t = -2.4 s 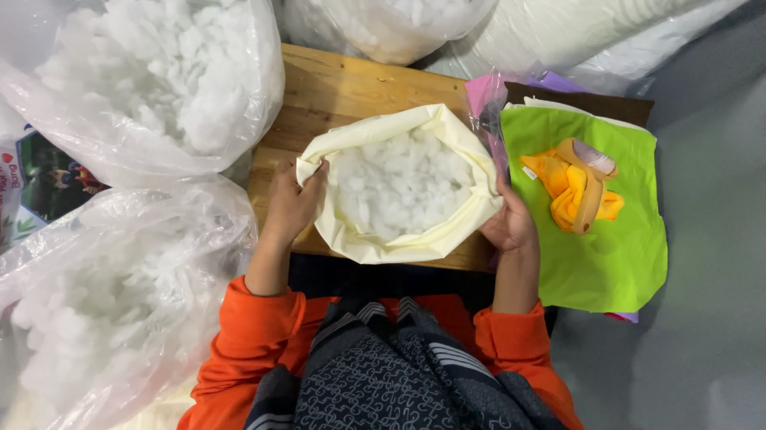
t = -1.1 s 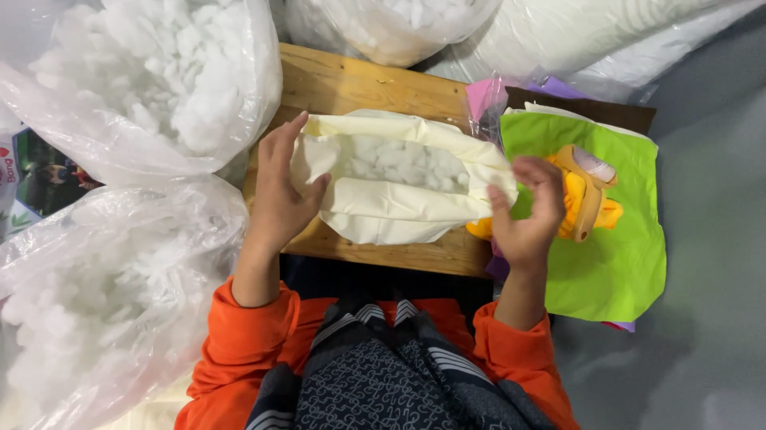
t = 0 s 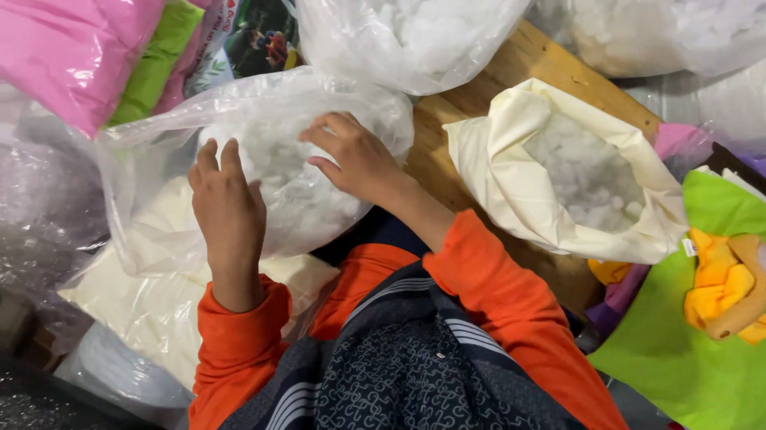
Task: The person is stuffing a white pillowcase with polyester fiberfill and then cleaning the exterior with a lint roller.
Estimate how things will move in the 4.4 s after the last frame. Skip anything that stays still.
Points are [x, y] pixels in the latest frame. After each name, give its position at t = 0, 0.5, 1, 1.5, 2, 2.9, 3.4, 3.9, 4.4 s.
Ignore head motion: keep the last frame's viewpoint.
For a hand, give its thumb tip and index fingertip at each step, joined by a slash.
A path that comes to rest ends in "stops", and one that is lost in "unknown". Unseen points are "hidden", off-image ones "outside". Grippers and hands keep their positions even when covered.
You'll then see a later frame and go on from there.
clump of white fiberfill: hidden [302, 191] [311, 186] [417, 165] [713, 206] [568, 192] [570, 204] [611, 195] [590, 182]
left hand: [251, 189]/[232, 145] [289, 228]/[279, 170] [304, 238]/[244, 144] [358, 209]/[428, 175] [675, 218]/[706, 208] [552, 176]/[560, 171] [556, 191]/[609, 169] [590, 227]/[660, 167] [575, 185]/[618, 148]
right hand: [312, 158]/[303, 138] [313, 194]/[319, 187] [330, 208]/[330, 150] [421, 183]/[474, 149] [572, 193]/[632, 192] [596, 221]/[606, 172] [596, 213]/[597, 180] [618, 196]/[650, 181] [596, 191]/[598, 193]

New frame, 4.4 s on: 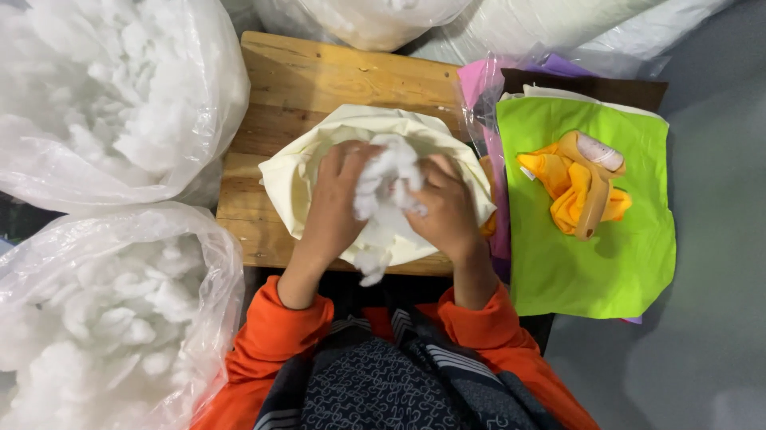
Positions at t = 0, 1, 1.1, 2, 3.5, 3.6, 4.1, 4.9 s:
clump of white fiberfill: [388, 185] [379, 184] [378, 192] [384, 160] [380, 178] [384, 179] [386, 157] [378, 169]
left hand: [378, 195]/[384, 148] [381, 210]/[383, 162] [379, 202]/[371, 168] [368, 214]/[342, 122] [347, 182]/[352, 167] [333, 182]/[341, 163] [384, 214]/[401, 154] [343, 172]/[342, 163]
right hand: [401, 188]/[404, 189] [396, 201]/[373, 156] [406, 201]/[389, 172] [398, 198]/[407, 157] [400, 174]/[397, 164] [416, 163]/[423, 147] [395, 195]/[394, 173] [411, 177]/[399, 172]

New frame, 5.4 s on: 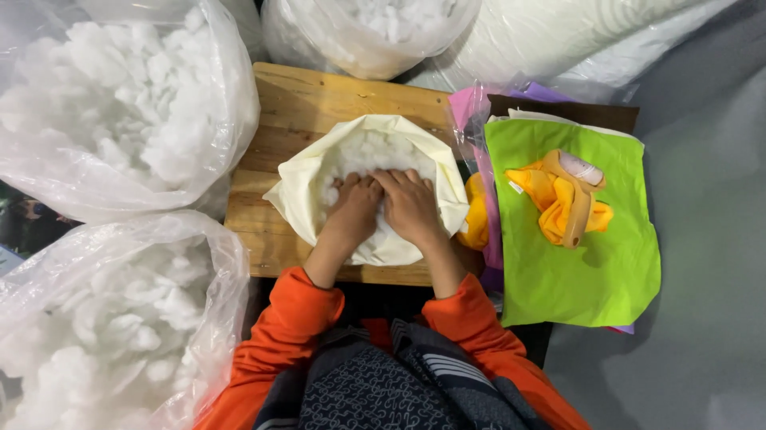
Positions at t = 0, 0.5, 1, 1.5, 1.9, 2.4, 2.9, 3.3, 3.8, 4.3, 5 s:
cream-white pillowcase: [370, 189] [370, 189] [370, 189] [380, 181] [386, 179] [391, 173] [387, 177] [401, 185] [394, 183] stops
clump of white fiberfill: [377, 173] [371, 189] [377, 183] hidden hidden hidden hidden hidden hidden hidden hidden
left hand: [367, 216]/[379, 191] [353, 214]/[356, 182] [260, 191]/[243, 177] [294, 182]/[298, 176] [237, 160]/[249, 137] [279, 165]/[275, 135] [263, 162]/[229, 116] [316, 188]/[296, 142] [316, 221]/[262, 174] outside [134, 407]/[18, 368]
right hand: [389, 195]/[372, 175] [379, 206]/[371, 205] [503, 174]/[493, 170] [483, 179]/[480, 166] [542, 168]/[533, 150] [534, 147]/[512, 136] [538, 136]/[526, 112] [512, 155]/[515, 139] [477, 199]/[484, 175] [85, 413]/[56, 391] [132, 349]/[124, 346]

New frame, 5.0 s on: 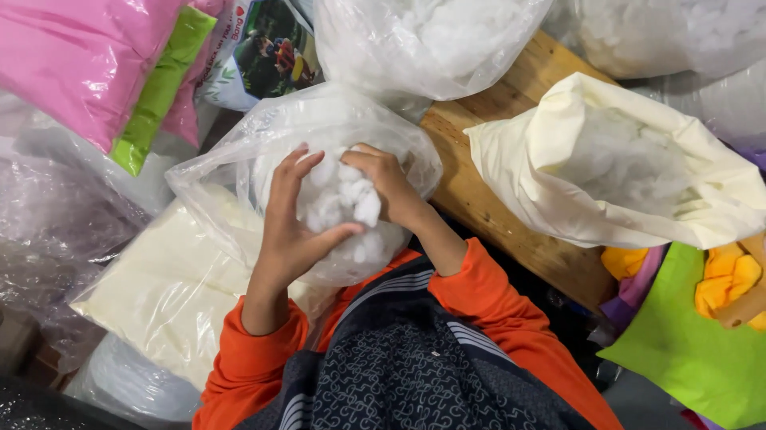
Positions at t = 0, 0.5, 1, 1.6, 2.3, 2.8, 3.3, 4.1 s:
clump of white fiberfill: [337, 197] [382, 191] [531, 179] [655, 143] [634, 130] [676, 143] [660, 131] [633, 152]
left hand: [368, 228]/[320, 152] [285, 212]/[280, 182] [522, 331]/[493, 124] [680, 116]/[686, 114] [697, 112]/[697, 89] [717, 114]/[687, 141] [685, 117]/[669, 100] [608, 200]/[666, 140]
right hand: [340, 188]/[336, 183] [378, 180]/[390, 157] [535, 181]/[535, 140] [655, 165]/[673, 153] [624, 179]/[624, 173] [670, 170]/[686, 147] [622, 179]/[650, 148] [640, 162]/[633, 165]

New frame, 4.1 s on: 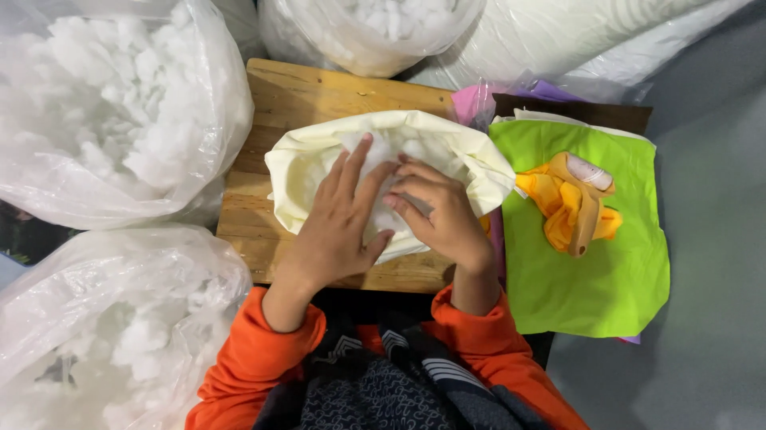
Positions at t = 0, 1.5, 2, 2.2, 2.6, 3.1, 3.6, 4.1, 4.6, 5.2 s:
cream-white pillowcase: [388, 182] [388, 182] [388, 182] [388, 182] [388, 182] [388, 182] [384, 180] [380, 185] [382, 247] [383, 258]
clump of white fiberfill: [381, 182] [374, 191] [392, 158] [382, 199] [391, 171] [379, 171] [380, 167] hidden hidden hidden
left hand: [389, 233]/[395, 162] [366, 229]/[372, 185] [373, 228]/[385, 208] [352, 236]/[370, 208] [391, 214]/[387, 170] [375, 209]/[379, 177] [280, 172]/[285, 172] [266, 171]/[300, 173] [223, 221]/[218, 227] [166, 151]/[214, 120]
right hand: [385, 193]/[384, 196] [385, 214]/[376, 195] [398, 217]/[394, 165] [404, 235]/[395, 182] [399, 201]/[391, 175] [394, 180]/[391, 163] [521, 173]/[503, 172] [506, 177]/[477, 166] [538, 218]/[556, 217] [612, 149]/[601, 150]

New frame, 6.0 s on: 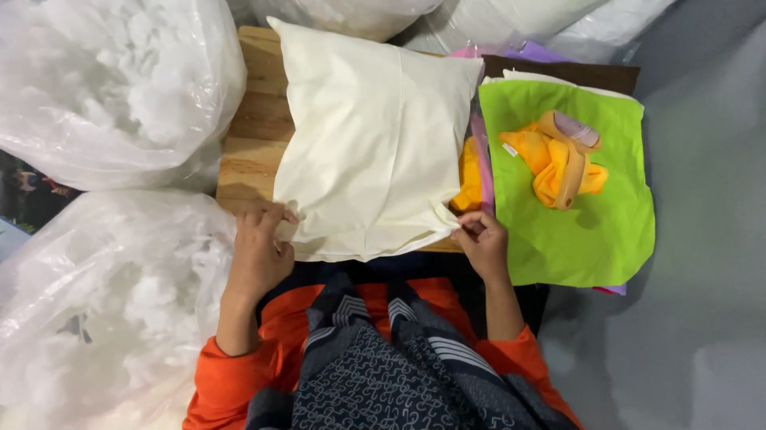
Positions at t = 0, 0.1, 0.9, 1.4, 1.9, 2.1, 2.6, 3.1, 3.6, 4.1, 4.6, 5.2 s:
cream-white pillowcase: [373, 143] [377, 141] [386, 153] [385, 149] [398, 147] [410, 148] [386, 155] [381, 161] [409, 108] [412, 101] [404, 136] [384, 158]
left hand: [283, 245]/[292, 223] [305, 267]/[319, 230] [461, 255]/[463, 255] [442, 242]/[439, 248] [305, 243]/[276, 251] [362, 200]/[315, 154] [376, 136]/[363, 100] [305, 101]/[309, 124] [292, 95]/[276, 44] [258, 92]/[241, 63] [244, 68]/[166, 6] [377, 157]/[378, 116]
right hand: [453, 230]/[461, 220] [450, 227]/[460, 217] [464, 260]/[472, 256] [472, 242]/[474, 247] [498, 243]/[507, 232] [535, 169]/[527, 145] [385, 131]/[398, 96] [460, 92]/[484, 99] [540, 101]/[572, 79] [543, 119]/[593, 67] [523, 77]/[598, 33] [386, 148]/[388, 108]

